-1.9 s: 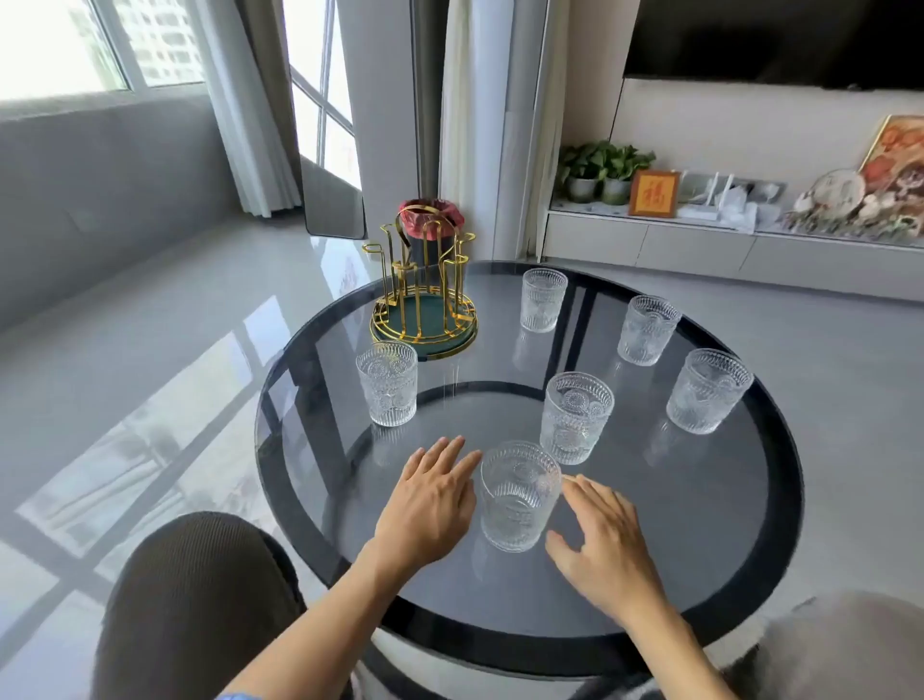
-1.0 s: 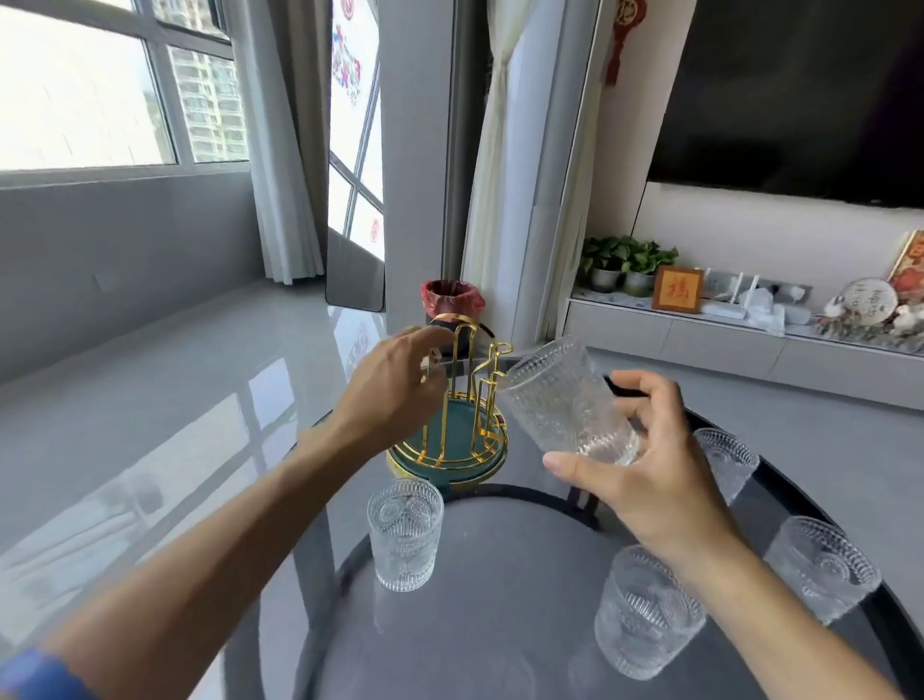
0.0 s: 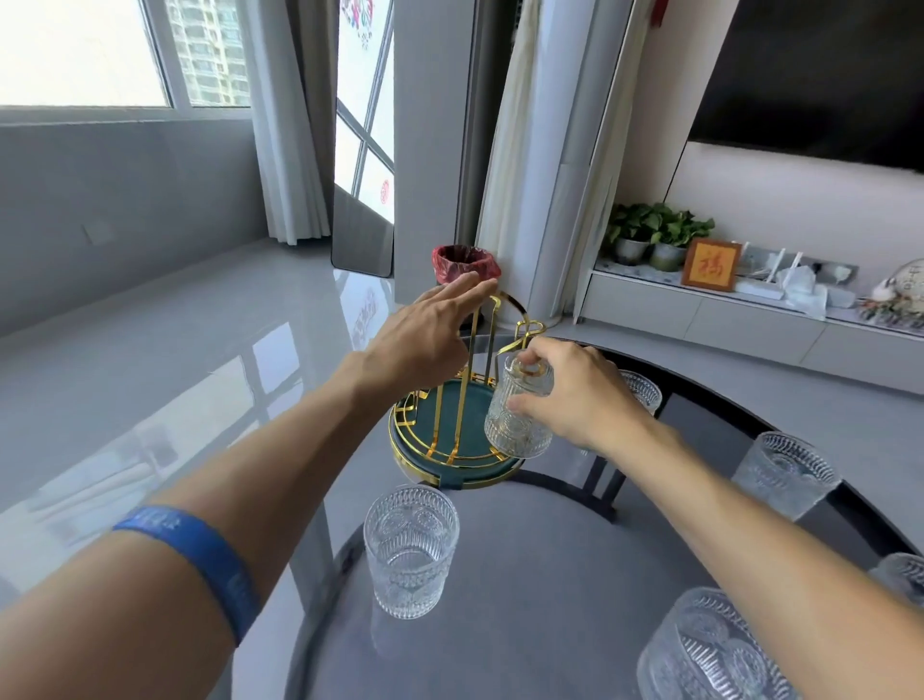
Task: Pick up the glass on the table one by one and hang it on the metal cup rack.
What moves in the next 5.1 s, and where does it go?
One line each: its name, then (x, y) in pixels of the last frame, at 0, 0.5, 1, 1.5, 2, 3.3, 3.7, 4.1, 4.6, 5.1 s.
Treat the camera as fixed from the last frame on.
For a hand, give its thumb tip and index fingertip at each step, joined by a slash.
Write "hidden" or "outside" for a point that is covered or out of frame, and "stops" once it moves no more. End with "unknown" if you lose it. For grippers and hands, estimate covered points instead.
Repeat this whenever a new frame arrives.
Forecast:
clear ribbed glass: (411, 551) (411, 551) (448, 503) (484, 363) (441, 377) (453, 420) stops
clear ribbed glass: (707, 661) (707, 661) (707, 661) (707, 661) (707, 661) (699, 674) (609, 599) (613, 512) (642, 336) (580, 314)
left hand: (443, 341)/(493, 277) (480, 570)/(447, 447) (485, 553)/(428, 454) (327, 406)/(362, 417) (307, 409)/(349, 415) (516, 583)/(510, 587) outside/(618, 525) (677, 596)/(609, 450) (510, 317)/(515, 265) (499, 319)/(517, 292)
right hand: (505, 400)/(518, 365) (537, 438)/(534, 404) (491, 489)/(486, 500) (487, 342)/(530, 321) (406, 370)/(447, 329) outside/(668, 554) (594, 676)/(606, 479) (639, 483)/(546, 538) (672, 290)/(680, 299) (563, 292)/(583, 265)

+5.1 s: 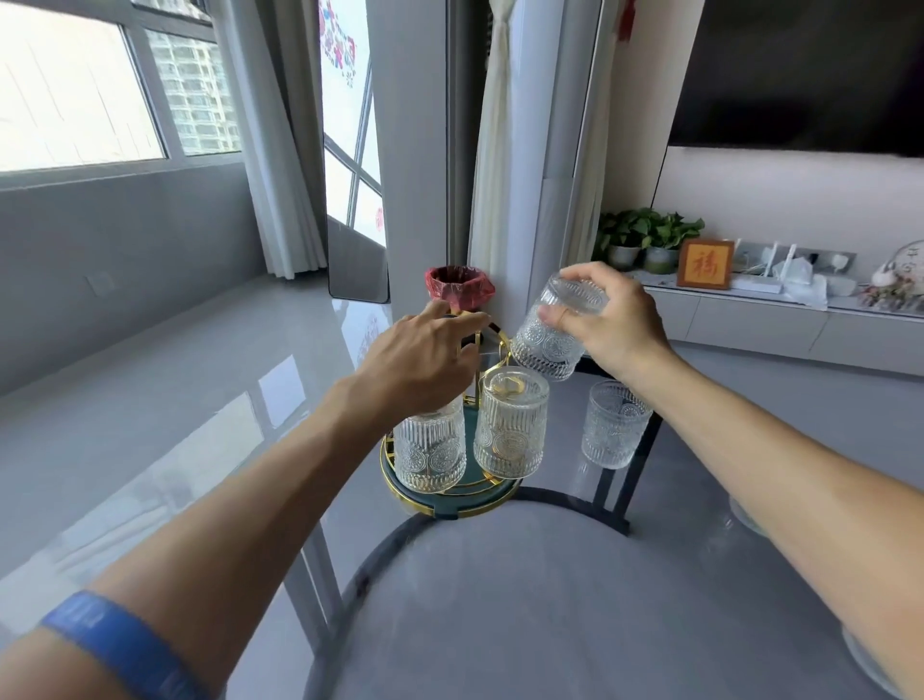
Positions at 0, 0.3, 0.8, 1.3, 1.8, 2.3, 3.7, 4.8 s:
clear ribbed glass: (557, 329) (545, 335) (544, 379) (545, 387) stops
clear ribbed glass: (871, 660) (871, 660) (871, 660) (871, 660) (871, 660) (776, 622) (397, 391) (395, 401)
left hand: (474, 341)/(492, 312) (475, 351)/(498, 317) (477, 353)/(511, 330) (506, 385)/(509, 326) (759, 653)/(731, 541) (700, 603)/(631, 507) (415, 405)/(392, 339) (674, 633)/(619, 529)
right hand: (537, 309)/(556, 281) (525, 336)/(539, 297) (542, 386)/(523, 356) (589, 422)/(566, 372) (875, 600)/(866, 548) (752, 610)/(784, 548) (523, 373)/(487, 333) (754, 572)/(824, 513)

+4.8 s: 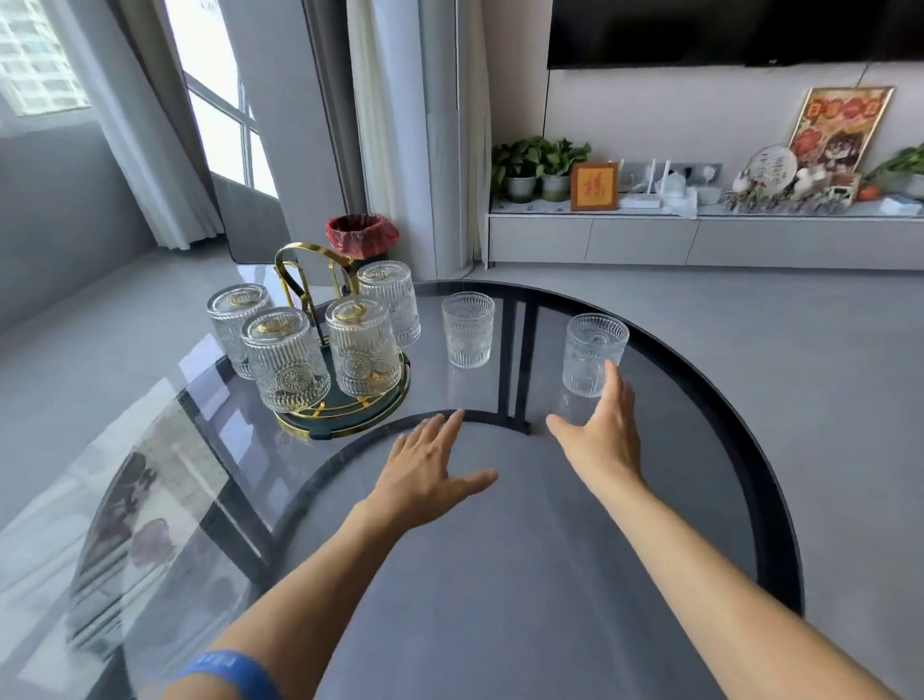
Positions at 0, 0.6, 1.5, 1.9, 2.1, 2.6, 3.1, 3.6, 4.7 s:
clear ribbed glass: (593, 355) (569, 360) (215, 200) (240, 200) (263, 227) (293, 283) (285, 279) stops
clear ribbed glass: (468, 329) (468, 329) (468, 329) (468, 329) (468, 329) (468, 329) (468, 329) (468, 329) (452, 382)
left hand: (494, 472)/(462, 409) (496, 461)/(470, 417) (264, 231)/(211, 124) (268, 202)/(226, 136) (286, 232)/(254, 180) (299, 293)/(288, 251) (336, 346)/(332, 296) (467, 455)/(450, 409) (464, 420)/(417, 345)
right hand: (555, 418)/(605, 365) (542, 377)/(583, 348) (242, 203)/(274, 187) (312, 281)/(307, 242) (312, 284)/(305, 246) (308, 290)/(308, 248) (440, 339)/(450, 315) (502, 400)/(527, 368) (430, 385)/(450, 339)

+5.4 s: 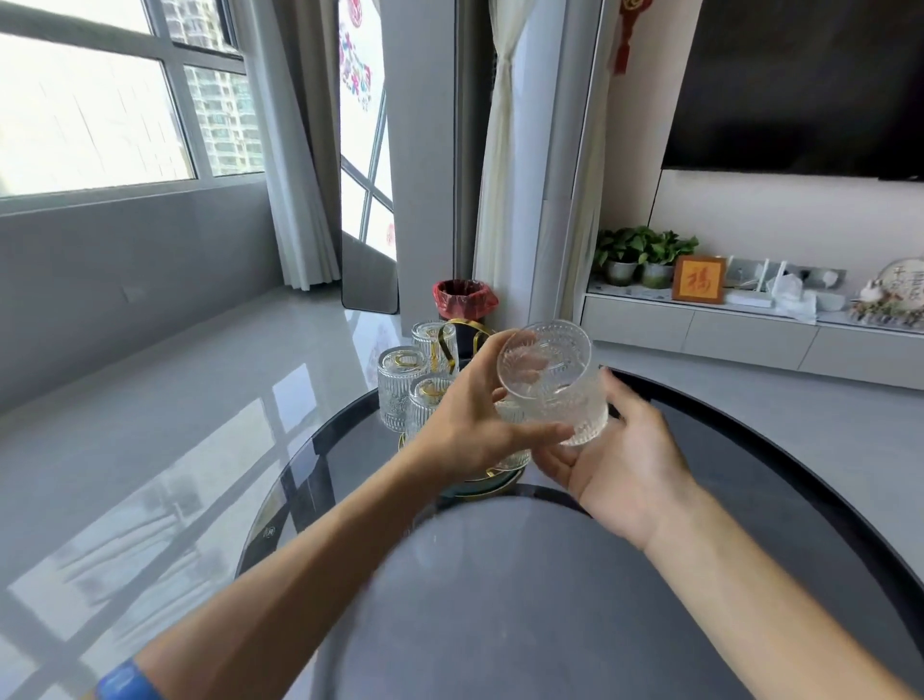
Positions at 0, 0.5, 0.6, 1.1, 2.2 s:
clear ribbed glass: (553, 382) (530, 285) (512, 298) (484, 337) (487, 353)
left hand: (565, 436)/(541, 349) (441, 333)/(460, 318) (436, 333)/(458, 316) (447, 334)/(458, 319) (456, 339)/(458, 316)
right hand: (592, 369)/(538, 379) (521, 275)/(547, 256) (503, 289)/(525, 265) (480, 342)/(485, 313) (509, 370)/(515, 345)

